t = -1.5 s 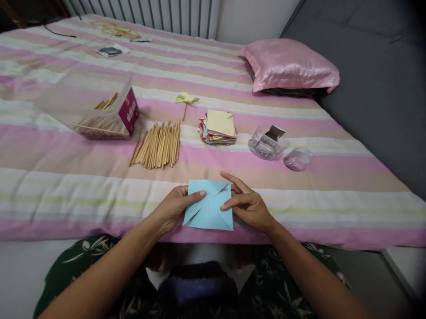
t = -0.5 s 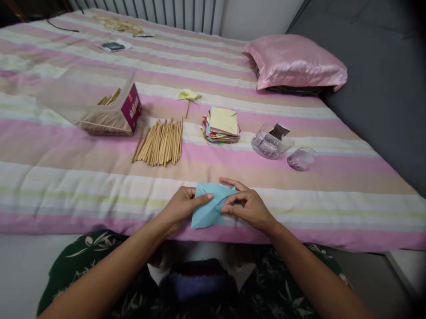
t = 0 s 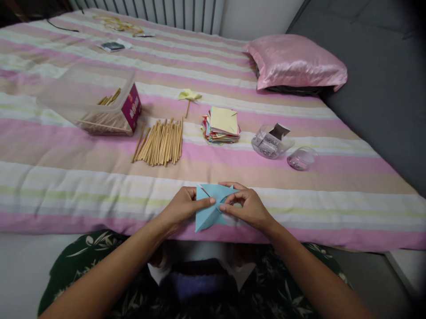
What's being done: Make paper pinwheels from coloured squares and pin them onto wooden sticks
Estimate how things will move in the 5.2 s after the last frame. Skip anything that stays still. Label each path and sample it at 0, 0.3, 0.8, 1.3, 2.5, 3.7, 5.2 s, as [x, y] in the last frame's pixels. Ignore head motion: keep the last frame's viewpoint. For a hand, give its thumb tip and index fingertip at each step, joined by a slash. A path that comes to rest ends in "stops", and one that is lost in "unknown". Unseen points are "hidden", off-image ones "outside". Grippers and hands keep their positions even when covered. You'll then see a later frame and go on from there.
light blue paper square: [214, 204] [213, 204] [212, 200] [216, 203] [214, 201] [217, 192] [209, 197]
left hand: [217, 201]/[218, 201] [219, 205]/[217, 202] [218, 199]/[214, 192] [221, 205]/[218, 199] [214, 197]/[212, 197] [200, 181]/[208, 187] [210, 192]/[214, 191]
right hand: [220, 207]/[223, 210] [220, 207]/[223, 209] [219, 203]/[231, 176] [221, 203]/[225, 182] [230, 197]/[227, 181] [232, 192]/[237, 190] [222, 213]/[217, 213]

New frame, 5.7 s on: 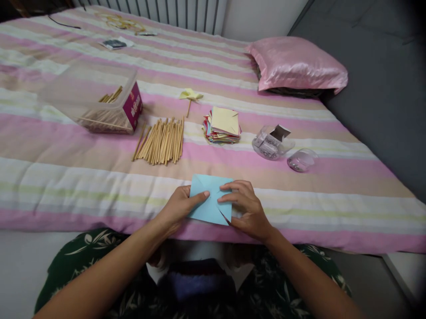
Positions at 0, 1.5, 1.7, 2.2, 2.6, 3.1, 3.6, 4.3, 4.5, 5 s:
light blue paper square: [211, 198] [216, 199] [214, 196] [210, 194] [212, 199] [217, 208] [223, 225] [211, 195] [211, 197] [210, 199]
left hand: [212, 193]/[215, 193] [212, 192]/[215, 194] [213, 193]/[214, 190] [210, 189]/[213, 188] [212, 195]/[217, 194] [209, 189]/[214, 190] [222, 214]/[222, 219] [210, 192]/[212, 192] [210, 193]/[213, 193] [213, 196]/[214, 198]
right hand: [221, 214]/[219, 202] [234, 202]/[231, 200] [232, 200]/[227, 189] [231, 203]/[225, 198] [227, 213]/[221, 214] [236, 221]/[232, 222] [240, 222]/[238, 219] [227, 206]/[221, 206] [225, 210]/[223, 209] [221, 208]/[222, 209]

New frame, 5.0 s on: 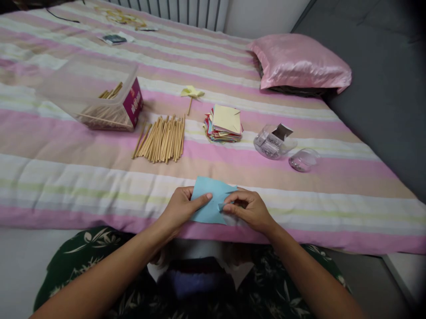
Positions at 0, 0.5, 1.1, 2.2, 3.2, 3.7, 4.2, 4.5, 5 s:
light blue paper square: [212, 198] [212, 198] [223, 184] [221, 188] [221, 184] [221, 183] [224, 184] [222, 184] [221, 178]
left hand: [215, 195]/[215, 197] [214, 193]/[215, 192] [207, 194]/[209, 186] [226, 200]/[227, 174] unknown
right hand: [223, 207]/[223, 208] [223, 204]/[224, 206] [242, 185]/[241, 176] [215, 207]/[221, 176] [216, 200]/[220, 173] unknown

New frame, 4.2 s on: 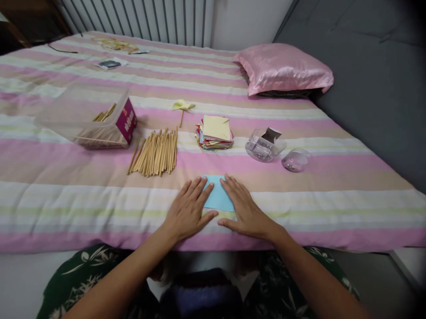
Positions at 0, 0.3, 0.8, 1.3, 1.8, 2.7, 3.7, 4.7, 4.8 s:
light blue paper square: [217, 192] [215, 192] [213, 187] [204, 201] [200, 204] [205, 205] stops
left hand: [217, 213]/[214, 185] [214, 208]/[206, 178] [186, 182]/[193, 178] [200, 193]/[207, 202] [201, 197]/[203, 196] [205, 202]/[207, 203] [210, 209]/[208, 208] [208, 204]/[205, 198] [210, 206]/[207, 199]
right hand: [219, 220]/[221, 182] [231, 213]/[221, 191] [229, 199]/[221, 195] [224, 212]/[212, 213] [223, 221]/[217, 206] [217, 215]/[214, 214] [213, 211]/[218, 214] [213, 211]/[224, 183] [214, 209]/[222, 185]

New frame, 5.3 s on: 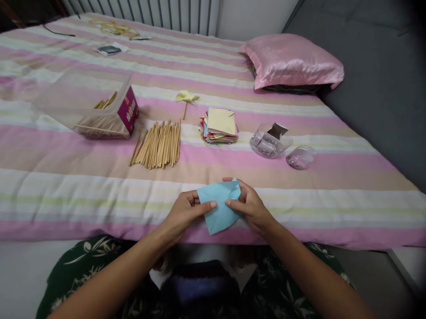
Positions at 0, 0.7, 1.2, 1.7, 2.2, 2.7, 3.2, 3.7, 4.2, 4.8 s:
light blue paper square: [220, 205] [213, 204] [200, 194] [205, 196] [210, 197] [212, 198] stops
left hand: [219, 204]/[220, 200] [215, 200]/[213, 197] [202, 189]/[201, 187] [206, 193]/[205, 192] [211, 198]/[207, 199] [213, 199]/[210, 201] [215, 200]/[211, 201] [214, 200]/[212, 199] stops
right hand: [226, 202]/[225, 181] [225, 202]/[227, 178] [223, 213]/[211, 206] [215, 212]/[211, 210] [217, 203]/[218, 207] [219, 202]/[222, 208] [218, 202]/[220, 207] [217, 203]/[220, 208] [217, 205]/[223, 188] [218, 202]/[221, 195]

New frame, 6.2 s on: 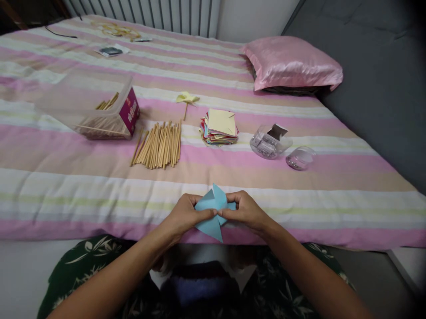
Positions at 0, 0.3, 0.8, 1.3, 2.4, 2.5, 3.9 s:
light blue paper square: [215, 212] [214, 211] [211, 204] [202, 192] [207, 197] [208, 197] [208, 216]
left hand: [219, 212]/[215, 215] [217, 210]/[213, 211] [214, 202]/[213, 201] [203, 189]/[202, 190] [209, 196]/[206, 200] [209, 196]/[207, 200] [210, 216]/[207, 218]
right hand: [217, 213]/[215, 212] [219, 210]/[219, 203] [225, 204]/[228, 201] [231, 204]/[232, 194] [214, 207]/[216, 208] [215, 206]/[217, 208] [236, 204]/[219, 212]

